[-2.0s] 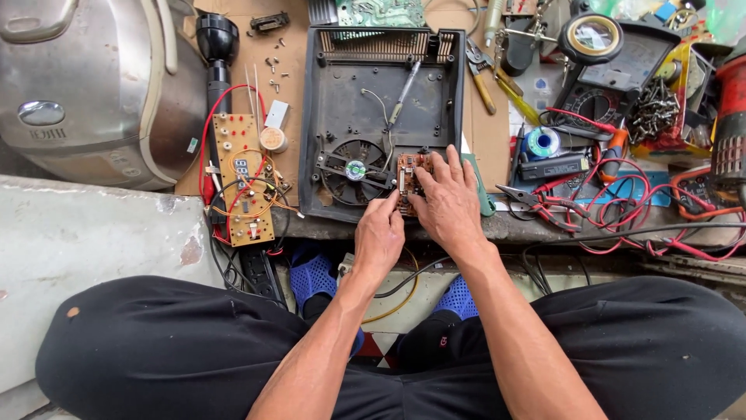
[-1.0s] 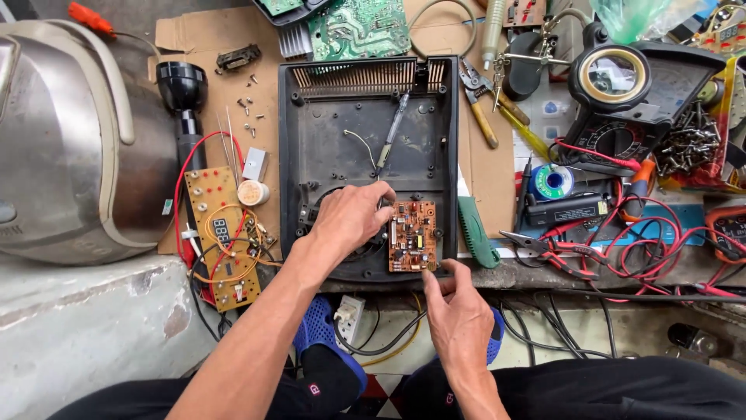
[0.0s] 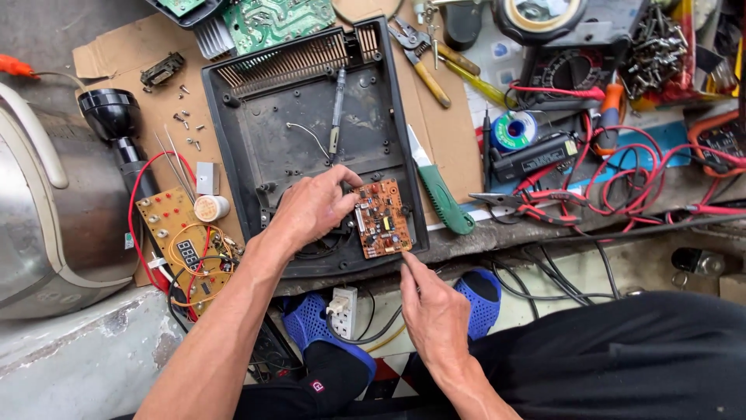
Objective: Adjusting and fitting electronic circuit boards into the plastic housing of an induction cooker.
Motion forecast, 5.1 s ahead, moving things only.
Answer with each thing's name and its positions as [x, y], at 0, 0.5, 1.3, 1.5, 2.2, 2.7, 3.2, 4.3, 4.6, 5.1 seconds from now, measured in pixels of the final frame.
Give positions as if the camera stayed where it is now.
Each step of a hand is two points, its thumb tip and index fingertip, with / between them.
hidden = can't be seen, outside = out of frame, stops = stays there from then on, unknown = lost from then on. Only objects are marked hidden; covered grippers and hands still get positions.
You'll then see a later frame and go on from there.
small brown circuit board with green underside: [382, 218] [387, 214] [385, 211] [383, 210] [381, 214] [381, 217] [381, 217] [371, 229] [371, 223] [376, 217]
left hand: [353, 198]/[354, 189] [363, 208]/[355, 166] [389, 247]/[370, 171] [387, 246]/[370, 170] [381, 249]/[366, 167] [380, 250]/[367, 171] [378, 248]/[366, 176] [356, 236]/[329, 194] [349, 264]/[351, 254] [356, 243]/[364, 249]
right hand: [407, 276]/[408, 254] [398, 273]/[404, 246] [397, 286]/[407, 246] [395, 287]/[405, 246] [395, 285]/[406, 239] [396, 281]/[405, 240] [399, 271]/[401, 227] [411, 267]/[410, 236] [397, 249]/[401, 238] [396, 250]/[403, 239]

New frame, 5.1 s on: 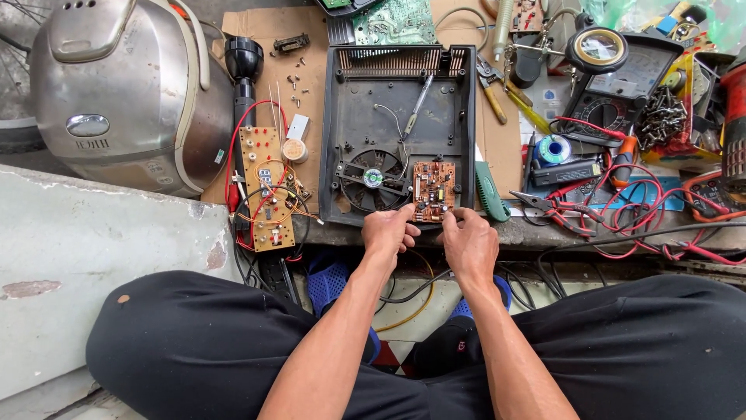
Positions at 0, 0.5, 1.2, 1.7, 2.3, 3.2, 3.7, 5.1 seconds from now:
left hand: [409, 211]/[411, 222] [413, 210]/[414, 225] [412, 210]/[411, 223] [411, 209]/[410, 223] [413, 208]/[412, 224] [411, 210]/[411, 222] [429, 217]/[427, 170] [418, 183]/[420, 156]
right hand: [448, 216]/[451, 215] [448, 220]/[456, 214] [454, 224]/[454, 215] [478, 226]/[477, 211] [467, 228]/[467, 213] [463, 219]/[467, 215] [465, 212]/[465, 216] [475, 216]/[479, 213]

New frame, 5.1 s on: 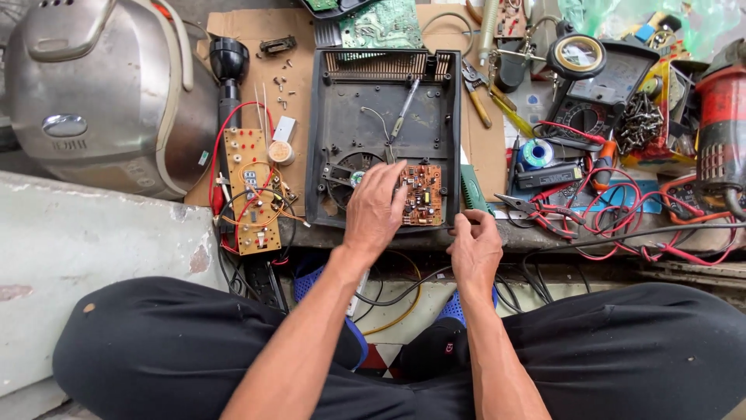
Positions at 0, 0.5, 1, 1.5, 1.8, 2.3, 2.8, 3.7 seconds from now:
small brown circuit board with green underside: [422, 195] [415, 199] [414, 194] [473, 227] [468, 229] [445, 233] [443, 233] [660, 207]
left hand: [403, 184]/[405, 157] [386, 222]/[393, 219] [397, 216]/[398, 216] [454, 276]/[453, 269] [441, 279]/[439, 259] [443, 275]/[424, 224] [438, 270]/[421, 225] [432, 280]/[424, 265]
right hand: [459, 218]/[463, 215] [440, 219]/[437, 214] [433, 217]/[434, 212] [485, 244]/[448, 230] [492, 241]/[453, 228] [489, 235]/[435, 234] [482, 234]/[439, 230] [679, 227]/[645, 198]

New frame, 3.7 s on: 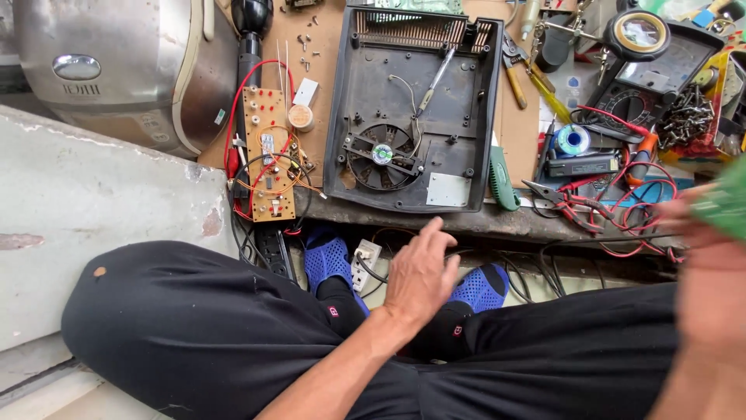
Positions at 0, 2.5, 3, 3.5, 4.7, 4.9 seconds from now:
small brown circuit board with green underside: [723, 201] [734, 215] [744, 210] outside outside outside
left hand: [453, 260]/[446, 244] [455, 231]/[431, 205] [453, 232]/[431, 207] [454, 232]/[430, 205] [455, 224]/[428, 195] [451, 229]/[426, 199]
right hand: [743, 224]/[704, 190] [728, 207]/[714, 198] unknown

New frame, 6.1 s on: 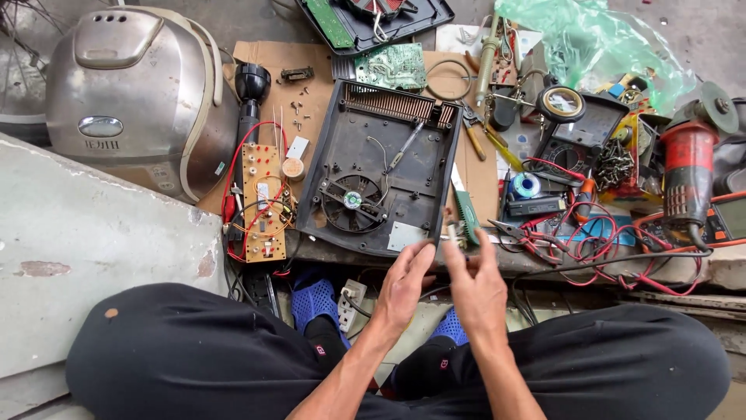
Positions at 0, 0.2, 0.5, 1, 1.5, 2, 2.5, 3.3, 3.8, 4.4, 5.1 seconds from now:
small brown circuit board with green underside: [450, 230] [430, 233] [411, 222] [409, 220] stops
left hand: [440, 247]/[439, 243] [427, 238]/[426, 234] [407, 215]/[400, 213] [393, 232]/[386, 222] [387, 228]/[383, 221] [388, 228]/[385, 220] [387, 230]/[385, 220] [366, 255]/[365, 251] [382, 243]/[382, 244] stops
right hand: [448, 243]/[477, 230] [419, 262]/[454, 234] [418, 240]/[432, 235] [411, 238]/[415, 233] [407, 237]/[409, 232] [407, 234]/[409, 229] [407, 235]/[409, 231] [431, 216]/[429, 210] [426, 211]/[427, 199] stops

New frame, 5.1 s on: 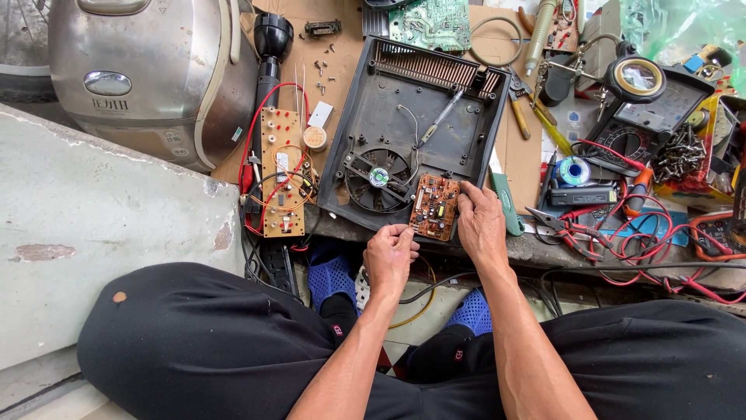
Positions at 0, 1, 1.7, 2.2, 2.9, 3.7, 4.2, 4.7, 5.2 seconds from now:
small brown circuit board with green underside: [435, 207] [434, 205] [432, 205] [432, 205] [463, 170] [456, 153] [457, 148] stops
black plastic cooker housing with fan: [414, 138] [414, 138] [414, 139] [408, 139] [415, 123] [402, 113] stops
left hand: [411, 232]/[410, 232] [410, 230]/[408, 229] [403, 230]/[401, 232] [385, 225]/[377, 227] [440, 175]/[424, 180] [423, 146]/[401, 154] [422, 146]/[404, 150] [423, 144]/[404, 147] [424, 144]/[412, 145]
right hand: [462, 198]/[459, 183] [463, 199]/[458, 181] [477, 196]/[476, 176] [467, 205]/[457, 219] [514, 159]/[499, 171] [498, 143]/[482, 139] stops

